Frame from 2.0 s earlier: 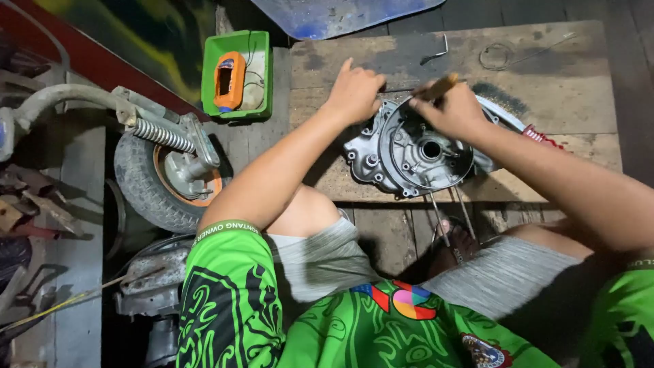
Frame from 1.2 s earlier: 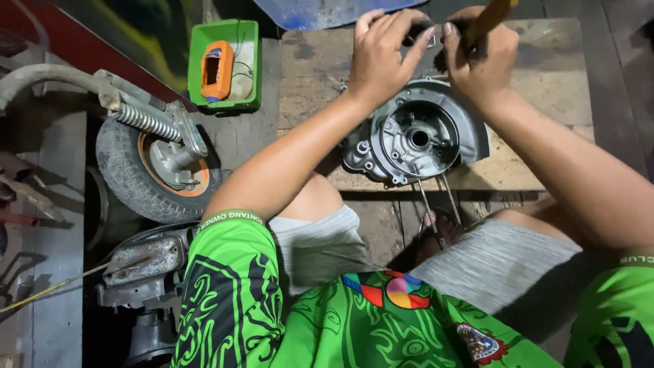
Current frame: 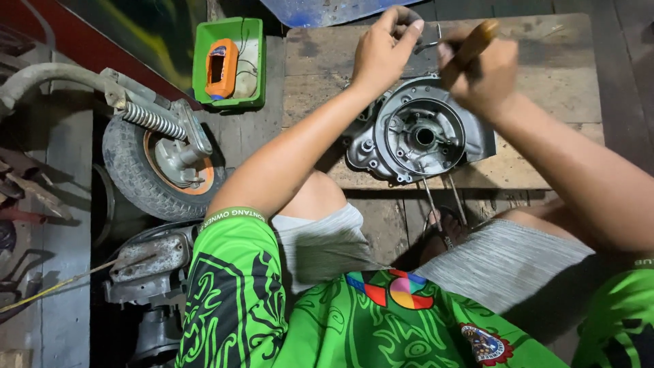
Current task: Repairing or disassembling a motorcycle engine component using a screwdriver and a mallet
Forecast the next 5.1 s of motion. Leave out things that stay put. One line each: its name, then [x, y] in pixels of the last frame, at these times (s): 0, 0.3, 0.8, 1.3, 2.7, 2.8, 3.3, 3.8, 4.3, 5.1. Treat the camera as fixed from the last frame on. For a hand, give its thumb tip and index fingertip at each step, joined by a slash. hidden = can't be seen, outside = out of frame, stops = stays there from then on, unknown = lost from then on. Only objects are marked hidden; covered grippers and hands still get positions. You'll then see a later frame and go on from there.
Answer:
yellow-handled paintbrush: [469, 51] [483, 26] [459, 50] [471, 58] [451, 87] [443, 95] [488, 47] [444, 81] [443, 92] [439, 93]
left hand: [417, 26]/[417, 24] [416, 32]/[414, 29] [415, 39]/[412, 35] [419, 65]/[421, 57] [384, 125]/[378, 91] [385, 125]/[380, 91] [412, 73]/[410, 59] [395, 86]/[393, 81] [385, 110]/[382, 94] [387, 108]/[382, 99]
right hand: [441, 46]/[444, 42] [455, 22]/[459, 19] [445, 59]/[445, 56] [447, 79]/[443, 72] [427, 106]/[430, 101] [427, 109]/[425, 100] [455, 40]/[465, 40] [427, 96]/[426, 86] [426, 112]/[430, 103] [426, 116]/[436, 110]

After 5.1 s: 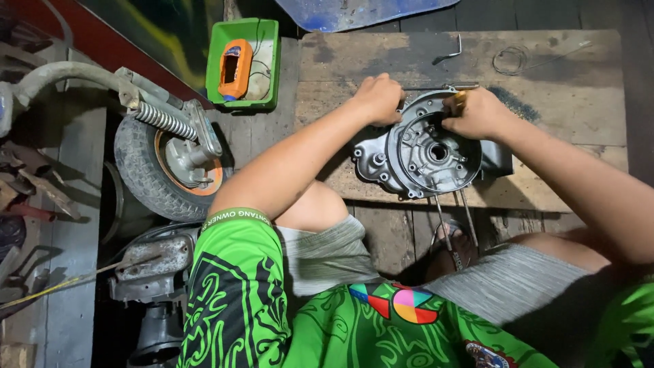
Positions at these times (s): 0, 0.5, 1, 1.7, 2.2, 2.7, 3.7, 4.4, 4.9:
yellow-handled paintbrush: [456, 103] [464, 116] [475, 98] [486, 109] [462, 119] [432, 136] [444, 119] [445, 124] [444, 118]
right hand: [442, 125]/[451, 120] [446, 130]/[449, 123] [459, 120]/[469, 118] [462, 124]/[464, 110] [448, 133]/[454, 119] [430, 145]/[415, 131] [437, 131]/[436, 122] [432, 129]/[432, 124] [436, 132]/[439, 122]

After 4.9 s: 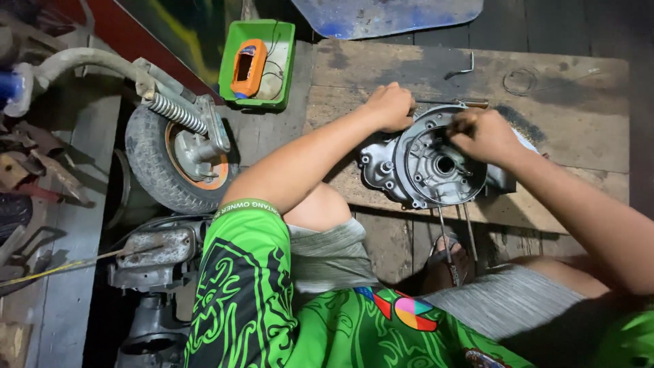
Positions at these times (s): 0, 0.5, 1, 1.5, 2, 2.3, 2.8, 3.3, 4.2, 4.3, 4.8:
yellow-handled paintbrush: [461, 127] [465, 127] [464, 130] [492, 113] [476, 126] [465, 129] [485, 119] [483, 122] [485, 120] [483, 129] [482, 128]
right hand: [452, 139]/[456, 130] [445, 137]/[445, 132] [439, 143]/[441, 139] [476, 127]/[482, 125] [466, 140]/[466, 124] [450, 134]/[450, 132] [467, 129]/[469, 125] [459, 130]/[470, 126] [472, 133]/[478, 128] [467, 143]/[467, 127] [465, 135]/[468, 126]

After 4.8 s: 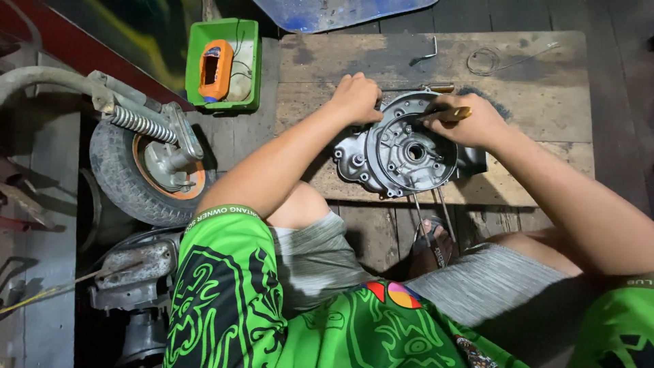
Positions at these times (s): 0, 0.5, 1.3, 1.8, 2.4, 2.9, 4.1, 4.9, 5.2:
yellow-handled paintbrush: [447, 116] [445, 117] [454, 107] [451, 115] [502, 70] [506, 72] [439, 106] [433, 81] [438, 86]
right hand: [432, 124]/[433, 115] [428, 125]/[433, 120] [437, 119]/[444, 112] [436, 126]/[441, 116] [479, 39]/[509, 10] [481, 43]/[514, 15] [417, 122]/[414, 113] [409, 98]/[413, 96] [415, 101]/[417, 95]

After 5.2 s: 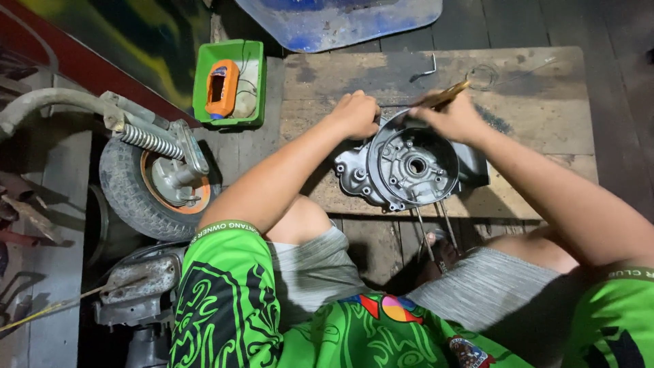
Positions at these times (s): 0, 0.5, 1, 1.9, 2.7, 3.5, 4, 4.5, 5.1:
yellow-handled paintbrush: [436, 100] [423, 115] [432, 111] [476, 98] [431, 112] [428, 120] [414, 132] [419, 127] [426, 131]
left hand: [375, 127]/[371, 120] [375, 127]/[373, 118] [375, 126]/[371, 122] [371, 126]/[370, 126] [374, 129]/[370, 123] [379, 137]/[370, 127] [381, 143]/[371, 128] [385, 145]/[371, 126] [385, 149]/[372, 125]
right hand: [414, 114]/[416, 109] [409, 128]/[410, 127] [413, 123]/[413, 115] [451, 82]/outside [431, 128]/[441, 117] [414, 139]/[410, 136] [399, 144]/[396, 136] [401, 142]/[399, 136] [407, 146]/[406, 139]

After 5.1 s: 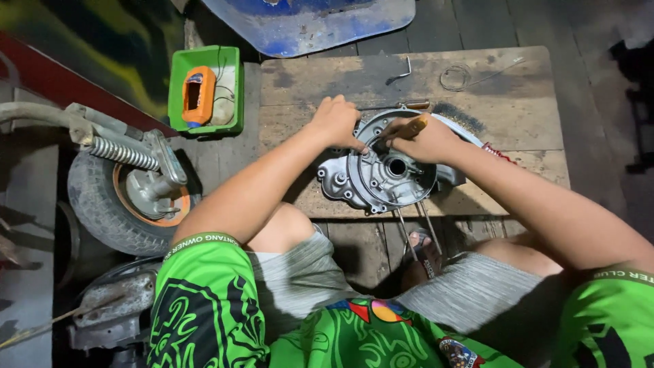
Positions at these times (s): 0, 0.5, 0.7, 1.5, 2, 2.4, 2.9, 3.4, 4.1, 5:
yellow-handled paintbrush: [404, 131] [413, 120] [402, 132] [401, 130] [397, 137] [419, 120] [389, 144] [404, 128] [400, 136] [415, 122]
left hand: [366, 149]/[352, 127] [365, 149]/[353, 125] [365, 150]/[352, 124] [365, 147]/[353, 124] [363, 149]/[350, 126] [365, 149]/[353, 122] [359, 152]/[350, 125] [358, 155]/[356, 121] [357, 160]/[358, 120] [352, 157]/[351, 120]
right hand: [387, 146]/[385, 139] [394, 132]/[392, 127] [386, 145]/[383, 138] [385, 143]/[377, 138] [389, 146]/[386, 139] [410, 134]/[407, 126] [379, 154]/[375, 152] [385, 141]/[383, 136] [379, 144]/[375, 142] [398, 134]/[402, 131]

